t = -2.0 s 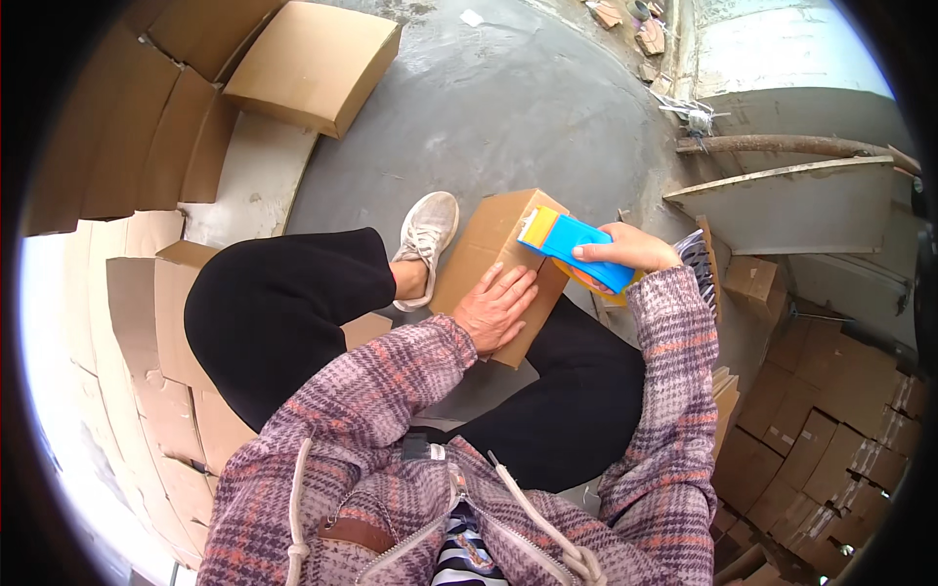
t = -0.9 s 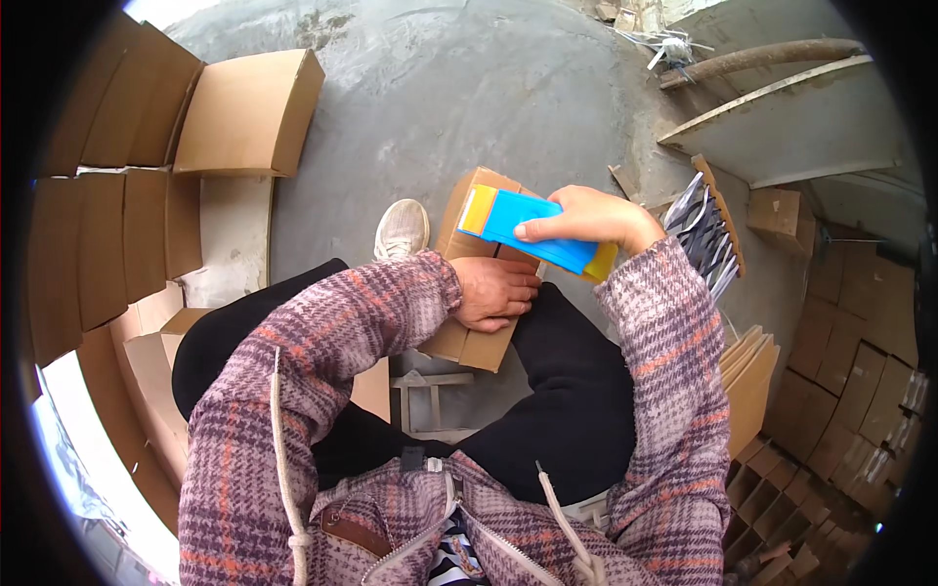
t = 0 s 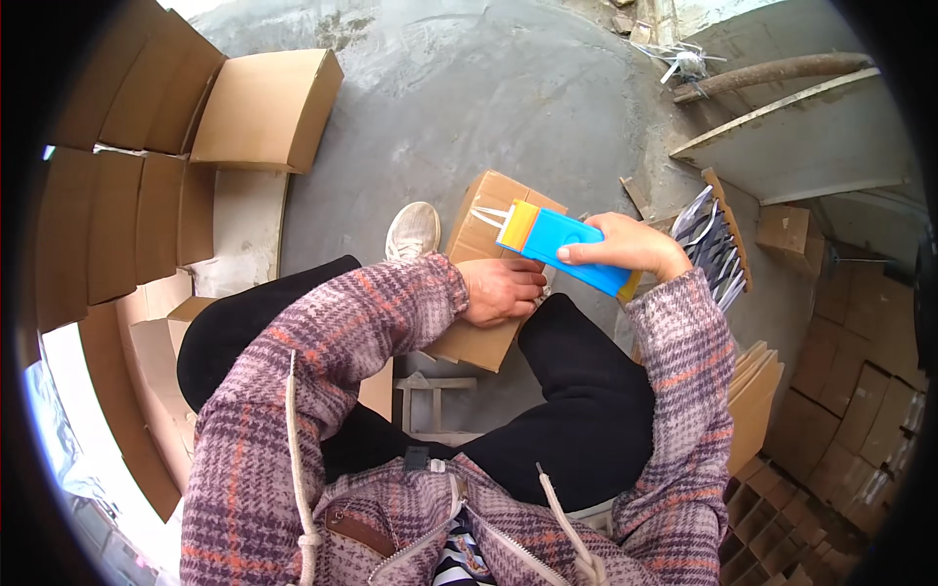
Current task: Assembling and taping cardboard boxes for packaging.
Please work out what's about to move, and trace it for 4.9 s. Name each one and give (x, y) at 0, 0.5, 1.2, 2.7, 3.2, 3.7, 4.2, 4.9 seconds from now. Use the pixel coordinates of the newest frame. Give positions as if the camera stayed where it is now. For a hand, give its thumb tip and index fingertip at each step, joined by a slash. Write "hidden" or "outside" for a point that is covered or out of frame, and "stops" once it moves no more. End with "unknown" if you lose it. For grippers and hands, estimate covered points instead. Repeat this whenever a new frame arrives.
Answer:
small cardboard box: (494, 267) (494, 268) (486, 268) (456, 264) (461, 260) (476, 264) (483, 262) (489, 269)
blue and orange tape dispenser: (569, 248) (580, 261) (598, 268) (557, 257) (544, 246) (607, 252) (603, 193) (578, 189)
left hand: (513, 315)/(529, 304) (515, 316)/(529, 306) (503, 312)/(522, 304) (477, 308)/(505, 301) (480, 303)/(502, 297) (495, 290)/(524, 243) (501, 263)/(483, 201) (500, 246)/(484, 222)
right hand: (564, 257)/(580, 252) (585, 274)/(597, 264) (594, 274)/(605, 268) (547, 256)/(559, 247) (540, 253)/(545, 247) (604, 247)/(608, 265) (603, 183)/(607, 204) (565, 186)/(584, 199)

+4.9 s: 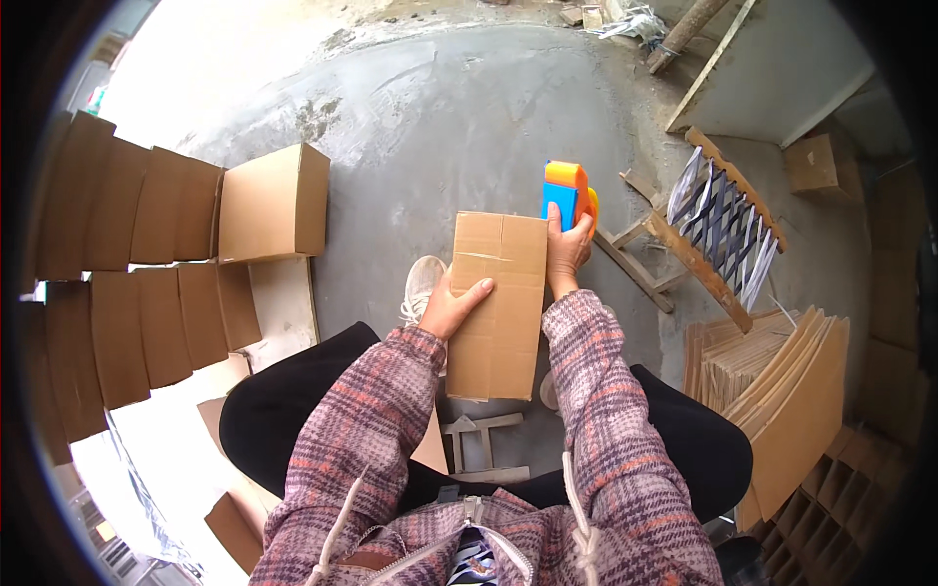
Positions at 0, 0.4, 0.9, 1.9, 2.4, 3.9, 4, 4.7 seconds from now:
small cardboard box: (495, 305) (472, 309) (472, 309) (472, 309) (472, 309) (497, 309) stops
blue and orange tape dispenser: (566, 199) (553, 270) (506, 351) (524, 346) (528, 339) (596, 341) (594, 341) (577, 349)
left hand: (488, 283)/(475, 261) (465, 218)/(477, 216) (445, 310)/(451, 319) (457, 314)/(466, 317) (467, 312)/(471, 316) (470, 344)/(474, 312) (475, 344)/(485, 312) (507, 360)/(513, 312)
right hand: (549, 201)/(578, 208) (561, 279)/(579, 258) (492, 364)/(528, 337) (497, 353)/(554, 339) (497, 342)/(550, 323) (567, 351)/(615, 328) (569, 350)/(618, 327) (566, 359)/(590, 341)

